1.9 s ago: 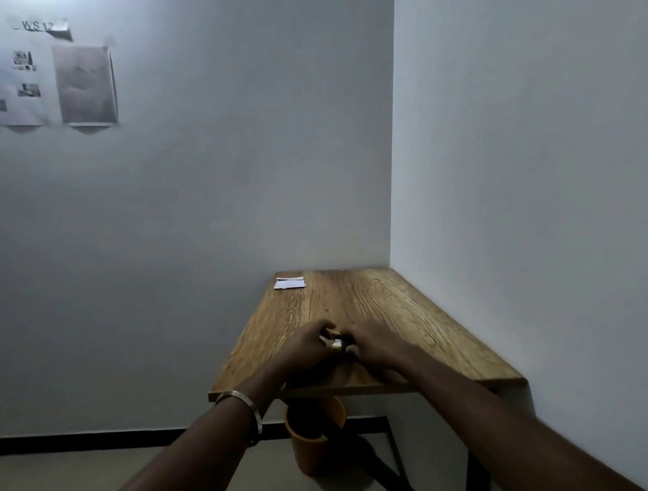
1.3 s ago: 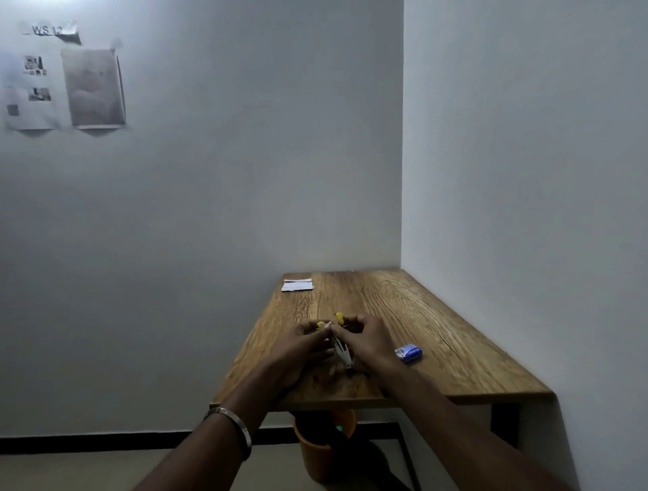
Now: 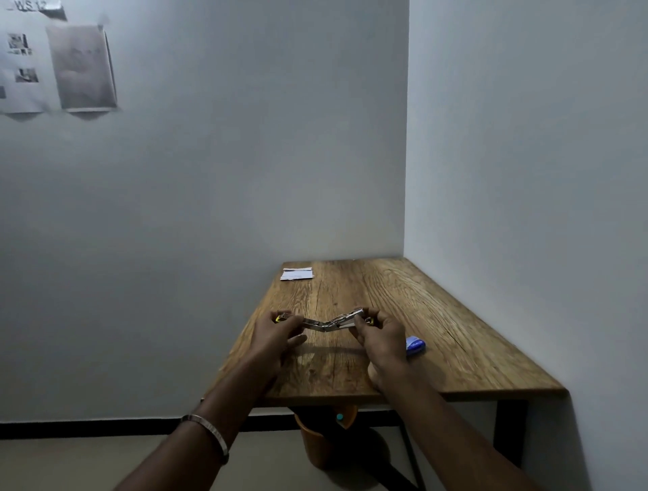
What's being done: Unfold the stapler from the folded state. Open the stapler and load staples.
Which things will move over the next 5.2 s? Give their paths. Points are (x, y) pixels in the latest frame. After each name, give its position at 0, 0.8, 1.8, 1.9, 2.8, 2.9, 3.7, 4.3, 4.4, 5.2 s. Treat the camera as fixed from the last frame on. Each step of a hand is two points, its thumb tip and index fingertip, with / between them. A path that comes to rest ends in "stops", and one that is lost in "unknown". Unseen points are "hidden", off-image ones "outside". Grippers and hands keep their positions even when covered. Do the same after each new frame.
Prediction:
yellow and metal stapler: (325, 325) (329, 329) (328, 335) (329, 336) (330, 331) (331, 331) (329, 334) (332, 332) (334, 333) (341, 312)
left hand: (301, 318)/(293, 316) (328, 339)/(327, 328) (331, 332)/(330, 328) (331, 333)/(331, 328) (333, 336)/(325, 331) (333, 336)/(324, 332) (330, 333)/(321, 330) (331, 335)/(323, 329) (330, 334)/(324, 329) (337, 324)/(338, 319)
right hand: (354, 318)/(357, 308) (358, 318)/(358, 309) (346, 334)/(340, 325) (344, 334)/(336, 324) (354, 325)/(348, 308) (345, 337)/(339, 314) (347, 337)/(330, 326) (358, 318)/(355, 303) (360, 324)/(356, 316) (356, 315)/(340, 306)

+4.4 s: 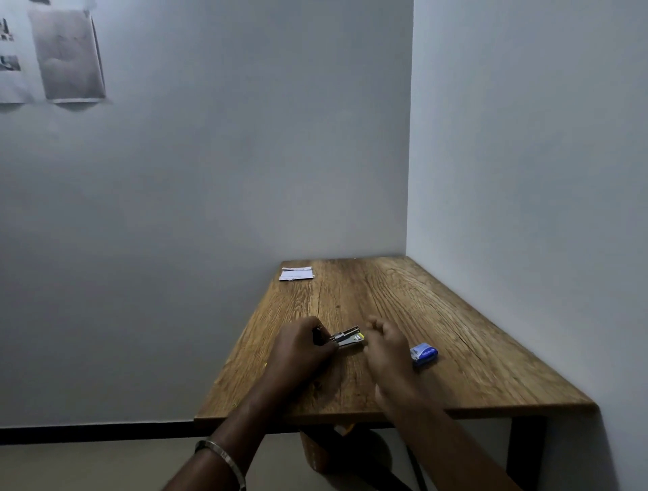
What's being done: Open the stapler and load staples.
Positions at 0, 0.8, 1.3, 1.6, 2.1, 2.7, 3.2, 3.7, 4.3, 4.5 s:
yellow and metal stapler: (338, 340) (347, 318) (343, 322) (341, 335) (342, 342) (340, 342) (339, 341) (356, 338) stops
blue staple box: (423, 354) (423, 354) (423, 354) (423, 354) (423, 354) (423, 354) (423, 354) (403, 356) (386, 357) (385, 356)
short piece of staple strip: hidden (363, 337) (370, 347) hidden hidden hidden (439, 330) stops
left hand: (335, 342)/(328, 336) (343, 332)/(344, 326) (340, 328)/(337, 320) (339, 338)/(338, 332) (340, 345)/(335, 328) (342, 346)/(334, 323) (347, 343)/(332, 314) (369, 347)/(362, 347) (365, 362)/(375, 354) (366, 362)/(372, 354)
right hand: (367, 331)/(362, 322) (363, 321)/(346, 312) (363, 338)/(345, 329) (377, 337)/(365, 327) (421, 304)/(415, 305) (429, 329)/(424, 321) (440, 320)/(434, 306) (395, 356)/(387, 346) (382, 361)/(373, 327) (382, 362)/(374, 325)

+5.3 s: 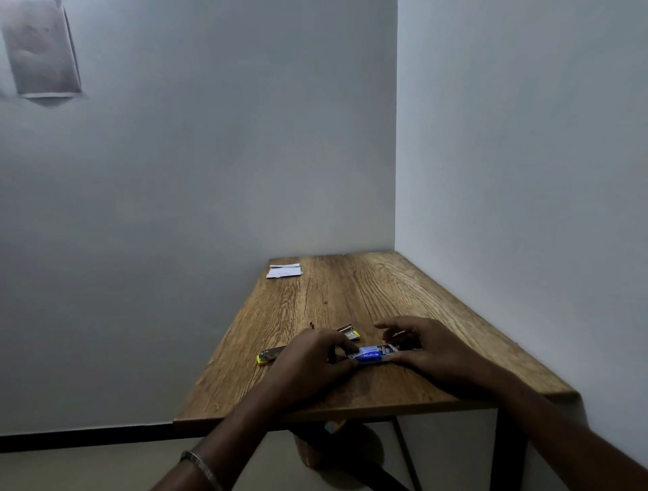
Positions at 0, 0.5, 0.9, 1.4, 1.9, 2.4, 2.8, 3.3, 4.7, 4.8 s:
yellow and metal stapler: (341, 334) (341, 334) (341, 334) (341, 334) (341, 334) (341, 334) (315, 343) stops
strip of staples: hidden hidden hidden (386, 331) (388, 324) (373, 304) (336, 327) (332, 332) hidden hidden
left hand: (356, 360)/(359, 343) (357, 360)/(359, 344) (357, 360)/(359, 343) (356, 360)/(359, 342) (361, 354)/(357, 334) (305, 322)/(295, 316) (319, 345)/(311, 335) stops
right hand: (387, 359)/(374, 324) (385, 347)/(376, 345) (379, 345)/(376, 342) (382, 321)/(383, 327) (385, 314)/(384, 314) (358, 309)/(353, 300) (331, 333)/(325, 327) (330, 336)/(325, 331) (312, 330)/(306, 321) (308, 331)/(304, 323)

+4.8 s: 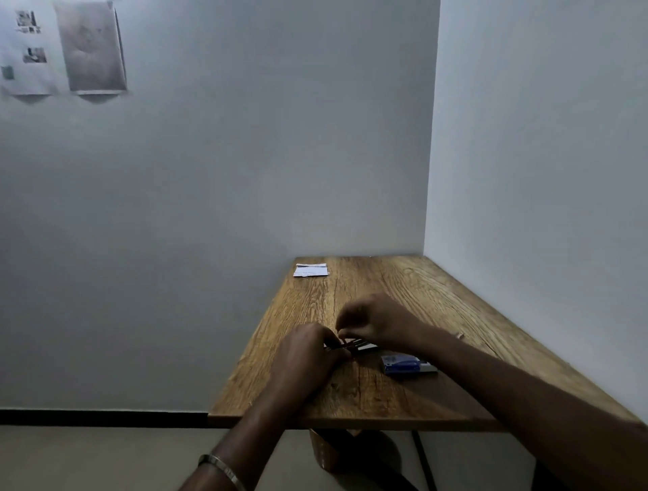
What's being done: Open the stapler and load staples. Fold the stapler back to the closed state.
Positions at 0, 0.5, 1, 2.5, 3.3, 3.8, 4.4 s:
yellow and metal stapler: (351, 345) (353, 346) (353, 345) (375, 331) (382, 303) (389, 306) (392, 302)
left hand: (349, 346)/(343, 335) (350, 345)/(342, 339) (350, 346)/(341, 338) (380, 327)/(375, 315) (395, 310)/(378, 299) (399, 313)/(385, 302) (407, 312)/(388, 291)
right hand: (342, 334)/(338, 325) (366, 336)/(361, 331) (373, 345)/(366, 337) (389, 339)/(380, 320) (394, 295)/(375, 311) (400, 293)/(380, 299) (404, 289)/(382, 293)

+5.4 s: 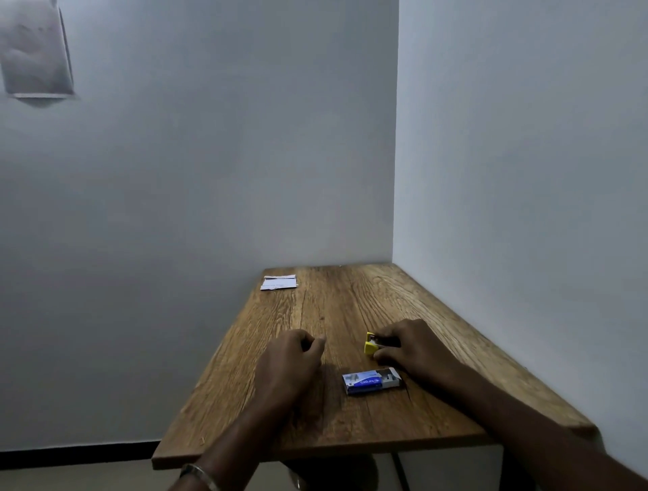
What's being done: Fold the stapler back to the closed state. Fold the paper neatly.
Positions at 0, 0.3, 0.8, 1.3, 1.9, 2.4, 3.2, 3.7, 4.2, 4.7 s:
white paper with writing: (279, 282) (279, 282) (279, 282) (279, 282) (280, 280) (282, 297) (292, 339) stops
left hand: (324, 333)/(321, 349) (323, 334)/(319, 349) (316, 320)/(308, 323) (279, 294)/(269, 278) (279, 290)/(270, 296) (278, 305)/(265, 312) (282, 353)/(280, 344) (280, 342)/(277, 345) (275, 334)/(275, 334) (283, 342)/(292, 336)
right hand: (372, 355)/(370, 336) (374, 351)/(369, 335) (361, 315)/(349, 297) (300, 293)/(295, 271) (287, 293)/(287, 284) (293, 307)/(296, 313) (308, 354)/(310, 354) (311, 344)/(308, 344) (304, 333)/(302, 329) (295, 344)/(287, 336)

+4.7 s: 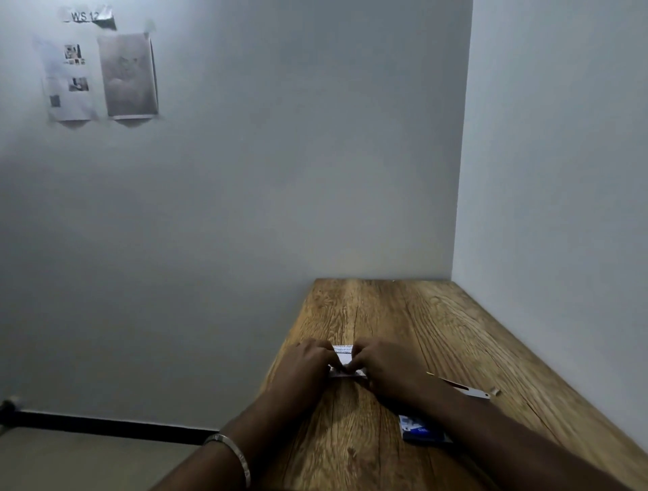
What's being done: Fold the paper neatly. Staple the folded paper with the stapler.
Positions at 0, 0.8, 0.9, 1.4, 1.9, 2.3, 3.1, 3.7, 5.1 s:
yellow and metal stapler: hidden hidden hidden hidden hidden hidden (434, 383) (380, 362) (389, 361)
white paper with writing: (344, 360) (342, 361) (341, 361) (341, 360) (342, 354) (344, 351) (345, 343) (334, 332) (339, 336)
left hand: (336, 367)/(345, 361) (327, 378)/(334, 373) (323, 378)/(331, 370) (318, 361)/(316, 367) (330, 362)/(323, 363) (335, 368)/(329, 369) (338, 360)/(336, 361) (334, 349)/(334, 351) (339, 352)/(337, 353)
right hand: (349, 371)/(339, 360) (365, 375)/(363, 382) (365, 374)/(361, 385) (357, 375)/(352, 366) (356, 375)/(352, 371) (366, 378)/(356, 367) (429, 392)/(430, 378) (362, 334)/(359, 358) (373, 330)/(361, 349)

